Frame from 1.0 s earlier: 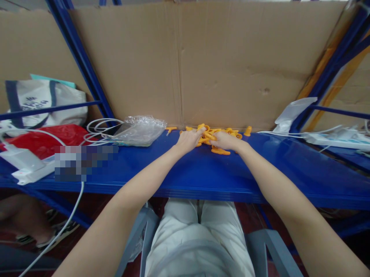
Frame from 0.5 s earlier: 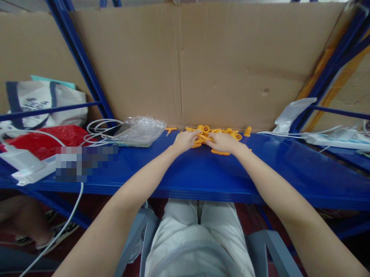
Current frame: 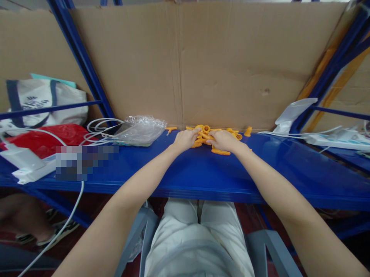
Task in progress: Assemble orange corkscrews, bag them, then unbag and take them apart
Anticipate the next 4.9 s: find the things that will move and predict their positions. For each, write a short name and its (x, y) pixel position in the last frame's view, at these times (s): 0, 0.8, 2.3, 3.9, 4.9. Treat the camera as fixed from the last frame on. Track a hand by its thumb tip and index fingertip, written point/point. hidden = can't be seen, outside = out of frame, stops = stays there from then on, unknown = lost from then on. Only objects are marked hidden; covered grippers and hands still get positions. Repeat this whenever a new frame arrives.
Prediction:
orange T-handle corkscrew: (201, 136) (200, 135) (195, 136) (174, 136) (174, 138)
orange corkscrew sheath: (209, 138) (209, 136) (245, 125) (247, 135) (243, 132)
left hand: (196, 136)/(199, 130) (197, 136)/(198, 132) (194, 139)/(192, 142) (173, 133)/(173, 132) (175, 133)/(175, 134)
right hand: (207, 140)/(209, 138) (213, 134)/(208, 133) (240, 127)/(242, 124) (245, 139)/(243, 136) (242, 139)/(238, 136)

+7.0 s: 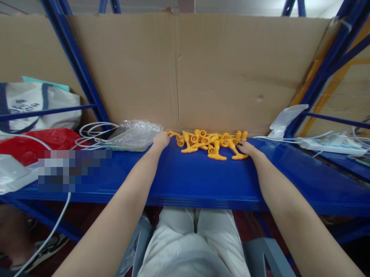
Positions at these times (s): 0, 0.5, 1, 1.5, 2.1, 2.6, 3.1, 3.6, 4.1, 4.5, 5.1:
orange T-handle corkscrew: (236, 152) (236, 152) (236, 152) (236, 152) (236, 150) (215, 127) (195, 141) (196, 141) (196, 140) (194, 140) (183, 133)
orange corkscrew sheath: (232, 145) (232, 145) (232, 145) (232, 145) (233, 140) (227, 121) (204, 146) (203, 143) hidden hidden (233, 129)
left hand: (169, 137)/(167, 138) (170, 138)/(168, 138) (183, 142)/(182, 142) (185, 141)/(183, 138) (185, 138)/(186, 140) (198, 138)/(199, 125) (189, 138)/(194, 131) (190, 140)/(194, 135) (191, 140)/(193, 137) (188, 140)/(193, 137) (182, 136)/(182, 134)
right hand: (235, 145)/(233, 143) (235, 145)/(233, 143) (237, 145)/(233, 144) (230, 138)/(232, 140) (229, 136)/(234, 130) (226, 118)/(229, 113) (198, 142)/(200, 143) (199, 144)/(200, 143) (206, 138)/(201, 137) (203, 143)/(201, 139) (229, 131)/(231, 128)

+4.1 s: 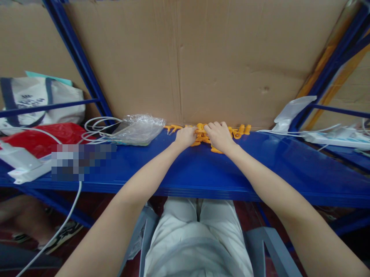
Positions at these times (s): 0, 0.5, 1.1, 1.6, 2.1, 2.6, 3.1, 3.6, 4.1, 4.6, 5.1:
orange T-handle corkscrew: (198, 134) (197, 134) (186, 127) (176, 126) (175, 127) (178, 131) (178, 131) (176, 127) (182, 126) (178, 122) (177, 126)
orange corkscrew sheath: hidden hidden (236, 123) (248, 135) stops
left hand: (194, 133)/(196, 131) (191, 134)/(195, 130) (185, 129)/(184, 127) (178, 127)/(177, 128) (174, 131)/(176, 130) (177, 138)/(181, 133) (178, 140)/(178, 138) (177, 132)/(175, 133) (173, 125)/(177, 130) (172, 123)/(175, 125) (177, 132)/(180, 133)
right hand: (209, 131)/(204, 130) (205, 136)/(204, 132) (232, 124)/(234, 121) (247, 135)/(247, 134) (244, 136)/(240, 136) (241, 137)/(237, 138) stops

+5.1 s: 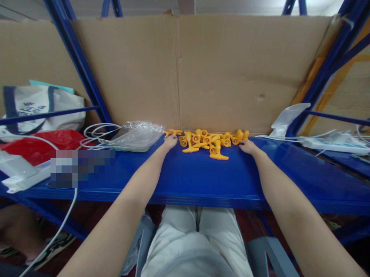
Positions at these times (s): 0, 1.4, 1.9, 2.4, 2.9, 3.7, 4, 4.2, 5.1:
orange T-handle corkscrew: (234, 138) (231, 131) (205, 124) (196, 138) (195, 136) (196, 130) (195, 130) (197, 131) (206, 138)
orange corkscrew sheath: (235, 141) (239, 134) (217, 127) (202, 138) (204, 136) hidden hidden hidden (211, 141)
left hand: (176, 138)/(179, 139) (179, 141)/(181, 139) (192, 135)/(195, 123) (190, 138)/(194, 139) (191, 139)/(194, 139) (203, 140)/(207, 138) (203, 139)/(207, 137) (204, 141)/(208, 139) (204, 137)/(211, 126)
right hand: (239, 145)/(235, 143) (238, 135)/(236, 132) (220, 128)/(218, 125) (202, 134)/(201, 136) (203, 140)/(202, 135) (206, 135)/(212, 143) (206, 136)/(211, 143) (208, 141)/(214, 146) (208, 148)/(210, 149)

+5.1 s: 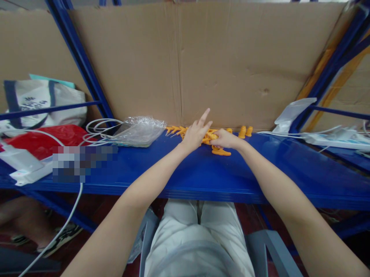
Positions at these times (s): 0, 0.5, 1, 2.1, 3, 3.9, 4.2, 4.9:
orange T-handle corkscrew: (208, 134) (208, 134) (210, 135) (210, 135) (204, 135) (197, 134) (196, 132) (176, 124)
orange corkscrew sheath: (214, 136) (213, 137) (214, 137) (215, 136) (210, 137) (250, 129) (254, 136) (250, 134)
left hand: (207, 132)/(213, 121) (204, 136)/(208, 127) (209, 134)/(218, 124) (206, 135)/(216, 124) (198, 139)/(204, 130) (192, 136)/(198, 131) (192, 133)/(198, 131) (176, 128)/(180, 125)
right hand: (211, 143)/(213, 144) (213, 139)/(213, 137) (213, 142)/(213, 144) (214, 139)/(214, 140) (208, 138)/(209, 135) (245, 129)/(247, 128) (251, 138)/(253, 135) (248, 140)/(246, 139)

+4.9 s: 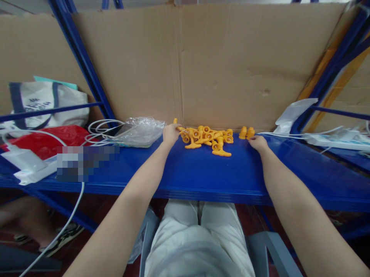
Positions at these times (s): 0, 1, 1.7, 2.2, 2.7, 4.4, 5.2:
orange T-handle corkscrew: (176, 125) (180, 132) (180, 131) (180, 130) (180, 130) (186, 131) (186, 131)
orange corkscrew with sheath: (230, 136) (230, 136) (230, 136) (230, 136) (230, 136) (230, 137) (228, 128)
left hand: (176, 129)/(181, 126) (181, 136)/(180, 131) (180, 136)/(180, 136) unknown
right hand: (248, 140)/(247, 139) (247, 142)/(245, 139) (247, 142)/(244, 139) (247, 142)/(245, 140) (247, 142)/(245, 140) (231, 133)/(228, 136) (234, 120)/(236, 125)

